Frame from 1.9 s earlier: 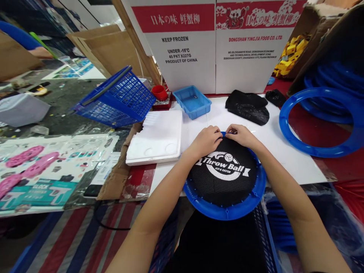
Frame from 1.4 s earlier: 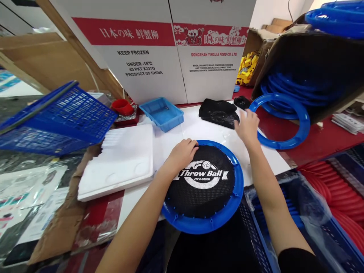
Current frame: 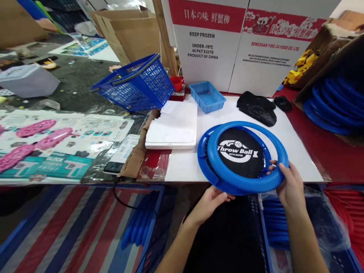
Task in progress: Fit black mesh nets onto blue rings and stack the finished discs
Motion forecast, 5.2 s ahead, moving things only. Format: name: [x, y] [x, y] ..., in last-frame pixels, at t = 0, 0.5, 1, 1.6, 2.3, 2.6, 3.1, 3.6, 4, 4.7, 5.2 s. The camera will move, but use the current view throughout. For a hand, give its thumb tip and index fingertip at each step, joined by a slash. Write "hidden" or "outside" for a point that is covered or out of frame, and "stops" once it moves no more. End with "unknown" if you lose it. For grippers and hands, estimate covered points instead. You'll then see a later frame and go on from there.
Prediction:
blue ring with black mesh net: [234, 156] [249, 150] [270, 164] [268, 166] [268, 170] [269, 167] [266, 161] [248, 170] [248, 169] stops
blue cover ring: [247, 156] [260, 148] [273, 140] [268, 160] [271, 159] [269, 162] [265, 160] [247, 170] [247, 169] [245, 168] [245, 167]
left hand: [229, 193]/[231, 190] [250, 176]/[256, 167] [288, 189]/[274, 160] [287, 198]/[271, 168] [292, 206]/[277, 176] [293, 207]/[279, 176] [266, 182]/[260, 176] [242, 194]/[236, 190] [240, 199]/[230, 183] [237, 198]/[227, 180] [235, 195]/[225, 177]
right hand: [279, 163]/[277, 159] [276, 188]/[276, 171] [320, 180]/[314, 159] [309, 205]/[307, 186] [309, 213]/[312, 196] [312, 214]/[312, 196] [280, 204]/[278, 192] [264, 209]/[274, 198] [283, 197]/[277, 190] [280, 197]/[277, 190] [280, 195]/[281, 186]

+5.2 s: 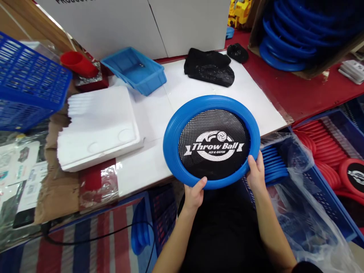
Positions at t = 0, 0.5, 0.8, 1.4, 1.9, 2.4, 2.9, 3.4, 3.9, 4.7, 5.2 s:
blue ring with black mesh net: [212, 142] [215, 143] [213, 143] [212, 142] [212, 143] [230, 179] [218, 197] [213, 203] [221, 211] [236, 188] [242, 191]
blue cover ring: [212, 142] [215, 143] [213, 143] [212, 142] [212, 143] [228, 172] [216, 190] [212, 198] [221, 205] [236, 182] [242, 187]
left hand: [206, 176]/[194, 161] [207, 177]/[198, 162] [207, 177]/[199, 161] [206, 176]/[196, 160] [205, 177]/[197, 162] [196, 195]/[201, 181] [181, 206]/[190, 188] [180, 210]/[192, 194] [191, 237]/[196, 197] [206, 202]/[210, 177] [226, 206]/[233, 183]
right hand: [249, 156]/[250, 146] [245, 158]/[256, 146] [253, 154]/[258, 142] [255, 154]/[251, 148] [253, 157]/[251, 151] [269, 175]/[270, 146] [256, 203]/[244, 180] [249, 222]/[237, 200] [257, 218]/[246, 199] [265, 184]/[256, 173] [268, 205]/[258, 183]

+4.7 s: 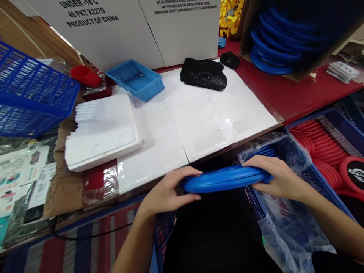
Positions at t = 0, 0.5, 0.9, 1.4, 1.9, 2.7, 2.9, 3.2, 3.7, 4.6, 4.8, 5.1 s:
blue ring with black mesh net: [226, 182] [230, 183] [229, 181] [222, 185] [226, 188] [220, 184] [213, 186] [222, 185] [225, 186] [222, 182] [224, 187] [231, 178]
blue cover ring: [226, 177] [230, 180] [229, 178] [222, 181] [226, 185] [220, 181] [213, 184] [222, 182] [225, 183] [221, 178] [224, 182] [231, 175]
left hand: [199, 196]/[202, 173] [215, 198]/[221, 175] [218, 192]/[220, 173] [202, 206]/[207, 178] [204, 202]/[212, 181] [215, 197]/[219, 177] [184, 205]/[187, 179] [209, 207]/[212, 176] [220, 199]/[223, 179] [193, 197]/[194, 177] [154, 205]/[168, 173] [208, 197]/[212, 169]
right hand: [254, 178]/[243, 167] [254, 195]/[244, 175] [246, 189]/[239, 172] [246, 190]/[237, 172] [248, 199]/[238, 178] [230, 192]/[223, 173] [245, 185]/[237, 166] [237, 193]/[230, 174] [232, 195]/[227, 179] [246, 186]/[240, 159] [268, 182]/[258, 149] [251, 185]/[245, 165]

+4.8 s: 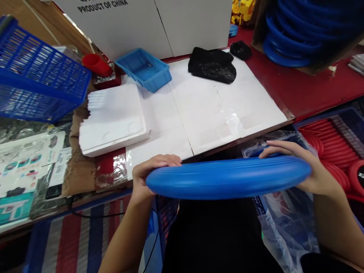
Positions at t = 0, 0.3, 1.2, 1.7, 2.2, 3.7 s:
blue ring with black mesh net: [229, 180] [235, 173] [219, 182] [220, 185] [208, 180] hidden
blue cover ring: [229, 175] [235, 169] [219, 180] [220, 183] [208, 178] hidden
left hand: [160, 192]/[173, 162] [211, 189]/[217, 162] [192, 200]/[198, 177] [209, 204]/[214, 177] [190, 195]/[195, 178] unknown
right hand: [274, 179]/[267, 145] [255, 181]/[251, 161] [253, 189]/[239, 172] [237, 199]/[226, 178] [231, 194]/[220, 173] [197, 159]/[186, 151]

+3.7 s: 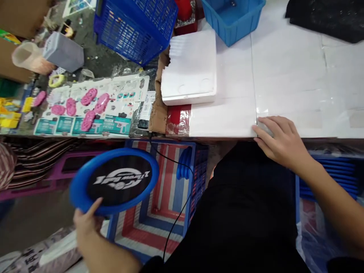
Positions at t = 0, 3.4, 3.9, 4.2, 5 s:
blue ring with pegs: hidden [289, 116] [287, 111] [330, 98] [330, 98]
black mesh net: [327, 17] [340, 3] outside [344, 88] [289, 88]
right hand: [260, 138]/[252, 126] outside outside outside [347, 43]/[332, 14]

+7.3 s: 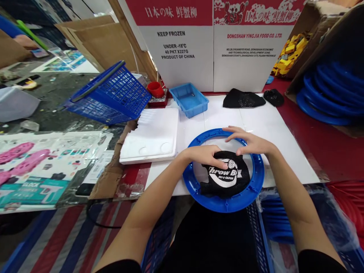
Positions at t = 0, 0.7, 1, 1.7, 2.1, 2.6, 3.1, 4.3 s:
black mesh net: [225, 174] [224, 164] [225, 167] [226, 165] [227, 163] [228, 164] [228, 169] [224, 163]
left hand: [228, 170]/[230, 168] [219, 136]/[217, 137] [231, 167]/[229, 161] [223, 189]/[239, 169] [232, 191]/[240, 176] [236, 190]/[239, 196] [226, 150]/[222, 143] [212, 139]/[219, 137]
right hand: [233, 154]/[227, 144] [229, 142]/[231, 144] [227, 142]/[226, 144] [231, 147]/[228, 144] [230, 145]/[228, 143] [233, 142]/[231, 144] [231, 144]/[230, 144] [228, 137]/[221, 137]

